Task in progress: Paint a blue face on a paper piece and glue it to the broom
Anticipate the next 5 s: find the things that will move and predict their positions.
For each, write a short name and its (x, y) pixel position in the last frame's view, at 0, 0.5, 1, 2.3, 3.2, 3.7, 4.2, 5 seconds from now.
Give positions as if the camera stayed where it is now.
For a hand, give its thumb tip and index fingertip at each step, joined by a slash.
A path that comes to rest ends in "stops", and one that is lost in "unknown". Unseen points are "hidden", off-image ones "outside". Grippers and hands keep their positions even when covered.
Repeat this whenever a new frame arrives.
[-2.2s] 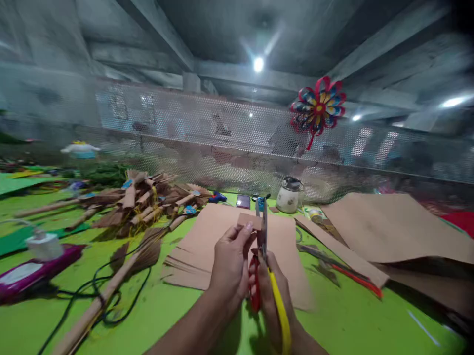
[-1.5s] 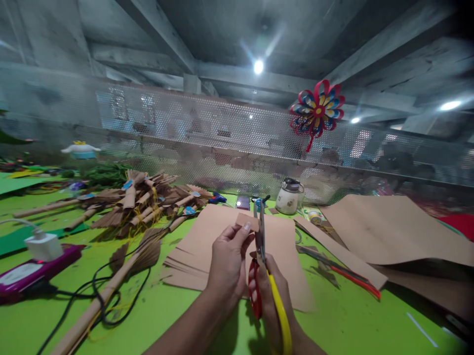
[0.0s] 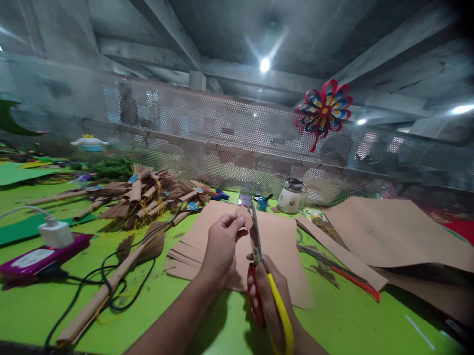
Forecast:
round brown paper cutout: (244, 218) (241, 218) (250, 223) (251, 227) (245, 221) (244, 221) (242, 219) (240, 219)
left hand: (250, 218)/(243, 223) (242, 212)/(240, 220) (256, 221)/(250, 230) (255, 226)/(249, 232) (249, 221)/(243, 229) (249, 221)/(243, 228) (246, 219)/(243, 225) (244, 213)/(240, 223)

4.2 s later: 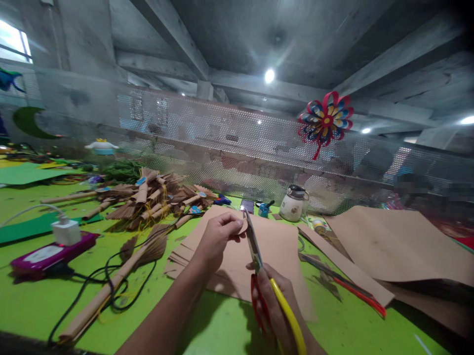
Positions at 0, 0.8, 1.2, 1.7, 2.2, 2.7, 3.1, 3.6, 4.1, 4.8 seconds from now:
red and yellow handled scissors: (261, 275) (264, 272) (272, 268) (314, 284) (352, 313) stops
round brown paper cutout: (242, 224) (240, 223) (247, 227) (258, 245) (267, 255) (272, 259) (275, 258) (274, 256) (278, 257) (274, 255)
left hand: (246, 224)/(243, 229) (245, 218)/(240, 228) (255, 223)/(252, 225) (270, 242)/(272, 247) (272, 252)/(273, 258) (277, 254)/(276, 265) (281, 265)/(288, 263) (280, 263)/(288, 264) (281, 266)/(288, 265) (275, 266)/(283, 265)
right hand: (260, 267)/(244, 272) (256, 264)/(249, 275) (260, 260)/(261, 257) (311, 269)/(305, 256) (274, 265)/(270, 266) (278, 265)/(273, 260) (286, 261)/(281, 260) (287, 261)/(284, 262) (287, 262)/(283, 262) (283, 264)/(279, 261)

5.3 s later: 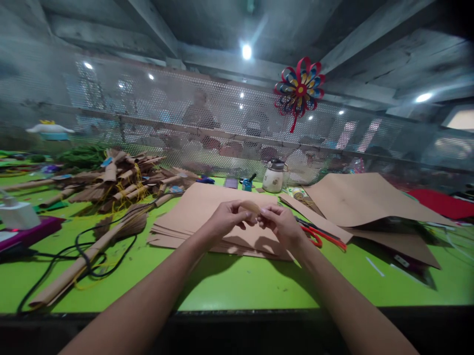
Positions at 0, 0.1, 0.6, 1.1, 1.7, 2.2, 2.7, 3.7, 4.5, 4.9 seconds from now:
round brown paper cutout: (250, 207) (250, 207) (250, 210) (250, 214) (251, 214) (251, 219) (248, 217) (248, 220) (223, 205) (213, 201)
left hand: (256, 214)/(256, 216) (254, 211)/(254, 219) (250, 209)/(250, 211) (247, 204)/(249, 204) (254, 211)/(253, 213) (252, 216)/(252, 217) (249, 214)/(249, 216) unknown
right hand: (259, 210)/(259, 219) (261, 210)/(260, 216) (253, 218)/(257, 226) (251, 222)/(256, 229) (250, 227)/(247, 227) (262, 204)/(261, 215) (249, 218)/(256, 226) (245, 223)/(253, 233) (258, 207)/(259, 218) (287, 212)/(288, 212)

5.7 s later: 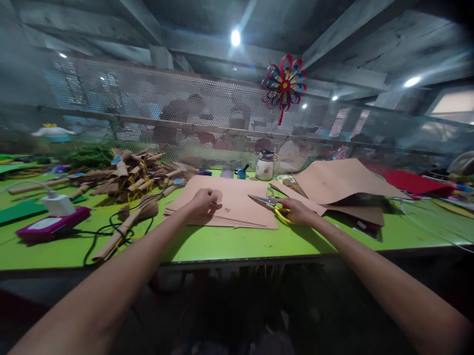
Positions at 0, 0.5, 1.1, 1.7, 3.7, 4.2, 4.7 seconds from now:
red and yellow handled scissors: (276, 208) (303, 208) stops
round brown paper cutout: (216, 197) (209, 203) hidden hidden (204, 177) (174, 171) (241, 203)
brown paper scraps: hidden (282, 214) (279, 204) hidden (344, 270) hidden hidden
right hand: (284, 214)/(274, 203) (300, 209)/(302, 204) (274, 209)/(275, 205) (232, 207)/(231, 205) (330, 266)/(340, 273) unknown

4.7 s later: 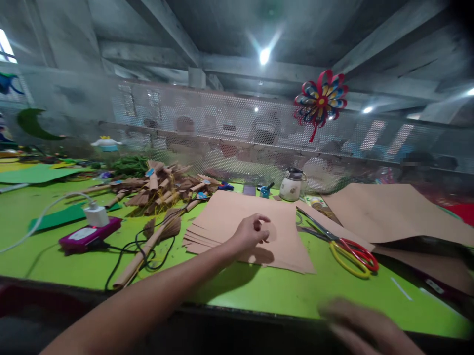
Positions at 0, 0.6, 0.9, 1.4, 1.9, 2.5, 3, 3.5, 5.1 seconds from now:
round brown paper cutout: (270, 232) (260, 228) (258, 236) (263, 242) (256, 231) (259, 246) stops
small brown paper piece: (276, 198) (276, 198) (276, 198) (276, 198) (276, 198) (277, 198) (277, 197) (263, 187) hidden
left hand: (270, 225)/(269, 222) (261, 228)/(258, 217) (254, 236)/(256, 230) (257, 244)/(260, 247) (253, 233)/(254, 237) (247, 248)/(254, 250) stops
right hand: (319, 300)/(310, 285) (258, 227)/(268, 233) (262, 226)/(263, 229) (279, 214)/(280, 207) (281, 217)/(281, 205) (273, 195)/(274, 192) (274, 196)/(275, 193) (262, 186)/(264, 184) (247, 182)/(249, 179)

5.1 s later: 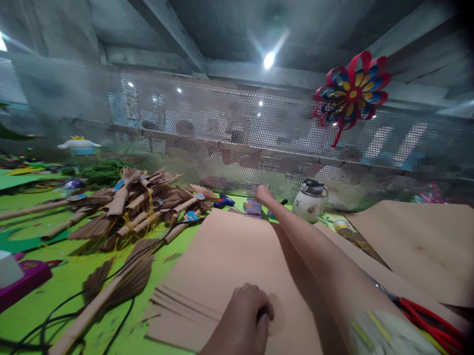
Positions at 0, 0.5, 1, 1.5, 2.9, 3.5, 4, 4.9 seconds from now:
round brown paper cutout: (274, 313) (271, 303) (294, 313) (292, 321) (297, 329) (297, 331) (302, 342) (298, 331)
left hand: (258, 324)/(270, 322) (267, 304)/(273, 305) (293, 317)/(279, 291) (298, 324)/(289, 305) (296, 329)/(291, 335) (311, 333)/(297, 348) outside/(308, 354) (317, 345)/(299, 346)
right hand: (252, 196)/(255, 192) (283, 237)/(278, 239) (299, 307)/(308, 329) (302, 326)/(308, 348) (304, 321)/(313, 337) (306, 320)/(312, 336) (307, 330)/(310, 336) (306, 329)/(315, 347)

